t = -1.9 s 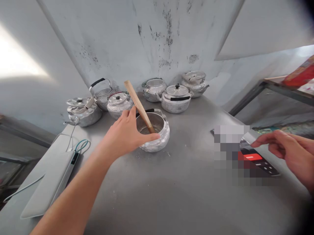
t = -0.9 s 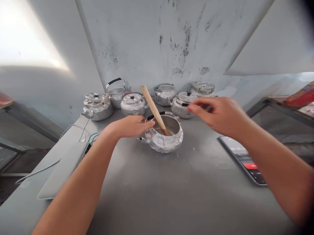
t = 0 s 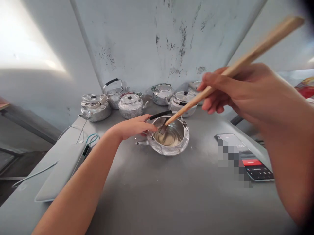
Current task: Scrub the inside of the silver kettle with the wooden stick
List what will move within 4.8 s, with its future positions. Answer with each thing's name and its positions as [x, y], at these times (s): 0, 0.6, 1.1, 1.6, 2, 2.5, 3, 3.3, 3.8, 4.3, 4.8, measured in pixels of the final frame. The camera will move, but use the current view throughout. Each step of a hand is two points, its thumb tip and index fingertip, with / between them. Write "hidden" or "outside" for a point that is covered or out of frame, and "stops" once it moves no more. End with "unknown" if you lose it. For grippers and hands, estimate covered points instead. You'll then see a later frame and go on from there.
lidless silver kettle with black handle: [169, 135] [156, 131] [153, 135] [152, 137] [156, 132] stops
wooden stick: [228, 74] [206, 154] [178, 177] [177, 172] [177, 169] [174, 177] [172, 173] [171, 173] [171, 171] stops
left hand: [157, 129]/[156, 119] [151, 126]/[149, 115] [156, 136]/[157, 116] [166, 134]/[159, 120] [170, 131]/[165, 115] [168, 124]/[162, 112] stops
right hand: [199, 76]/[198, 92] [187, 150]/[182, 155] [176, 180]/[176, 188] unknown

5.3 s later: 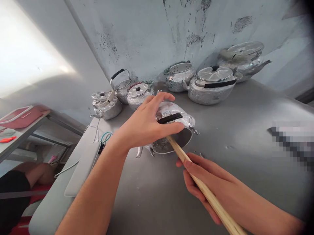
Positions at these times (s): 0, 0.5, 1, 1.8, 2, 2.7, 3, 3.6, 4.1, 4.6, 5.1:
left hand: [182, 124]/[175, 103] [186, 120]/[177, 104] [187, 121]/[172, 104] [186, 121]/[173, 104] [186, 121]/[173, 104] [186, 121]/[173, 104] [188, 122]/[174, 105] [185, 118]/[171, 105] stops
right hand: [180, 160]/[185, 180] [175, 165]/[174, 175] [174, 166]/[175, 178] [175, 161]/[176, 175] [176, 160]/[176, 172] [180, 158]/[178, 174] [180, 161]/[187, 184] [179, 161]/[184, 183] stops

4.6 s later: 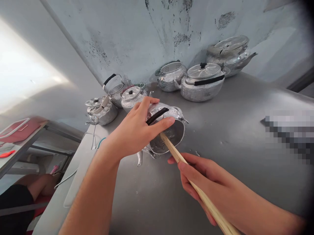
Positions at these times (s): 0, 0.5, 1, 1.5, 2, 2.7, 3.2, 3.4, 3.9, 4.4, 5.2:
lidless silver kettle with black handle: [162, 129] [162, 129] [162, 129] [162, 130] [161, 130] [162, 129] [162, 130] [162, 130] [160, 130] [159, 134] [157, 140]
wooden stick: [194, 181] [195, 181] [197, 181] [191, 181] [190, 180] [190, 180] [193, 179] [194, 178] [190, 178] [189, 182] [187, 198]
left hand: [172, 118]/[160, 106] [173, 118]/[161, 105] [173, 118]/[160, 105] [175, 122]/[163, 106] [174, 122]/[163, 106] [175, 121]/[163, 106] [174, 121]/[163, 105] [174, 121]/[163, 106] [172, 121]/[162, 105] [175, 130]/[165, 113] [185, 119]/[165, 118]
right hand: [174, 160]/[178, 181] [174, 160]/[179, 182] [175, 158]/[183, 181] [173, 163]/[180, 183] [173, 165]/[178, 183] [171, 162]/[171, 173] [176, 160]/[170, 168] [176, 159]/[170, 165] [174, 163]/[175, 181] [170, 167]/[173, 181] [160, 180]/[162, 173]

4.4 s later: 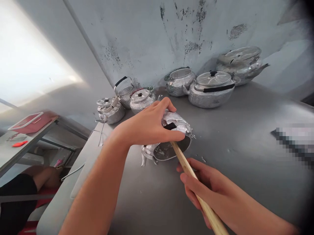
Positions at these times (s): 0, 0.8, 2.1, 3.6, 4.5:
wooden stick: [195, 185] [192, 201] [191, 185] [195, 187] [196, 187]
left hand: [185, 134]/[175, 116] [196, 123]/[174, 121] [187, 118]/[169, 118] [190, 121]/[181, 111] [191, 121]/[182, 110]
right hand: [176, 169]/[179, 183] [167, 181]/[167, 175] [167, 171]/[176, 187] [172, 167]/[174, 180] [173, 167]/[174, 178]

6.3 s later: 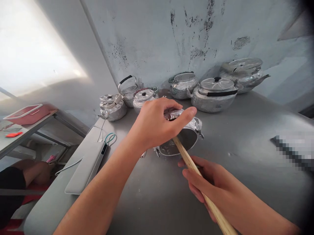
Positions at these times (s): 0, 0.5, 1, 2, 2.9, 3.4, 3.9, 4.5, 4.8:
wooden stick: [201, 181] [201, 189] [203, 189] [202, 187] [201, 186] stops
left hand: [195, 110]/[184, 116] [192, 124]/[188, 111] stops
right hand: [179, 167]/[184, 176] [179, 166]/[178, 177] [179, 165]/[178, 177] [179, 167]/[181, 183] [180, 165]/[179, 179] [180, 166]/[177, 179] [180, 167]/[179, 183] [180, 166]/[184, 186] [180, 167]/[185, 186]

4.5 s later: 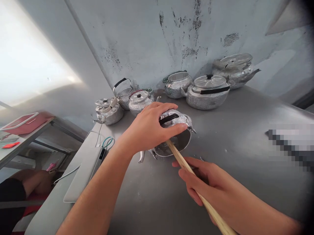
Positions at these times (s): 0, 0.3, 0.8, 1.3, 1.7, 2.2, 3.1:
left hand: [185, 126]/[180, 109] [185, 125]/[180, 109] [186, 125]/[180, 109] [185, 125]/[180, 109] [185, 125]/[179, 109] [186, 127]/[180, 109] [189, 117]/[185, 112]
right hand: [176, 166]/[182, 186] [177, 167]/[183, 186] [176, 165]/[177, 182] [177, 167]/[180, 184] [176, 168]/[182, 187] [176, 171]/[190, 190] [178, 168]/[190, 189]

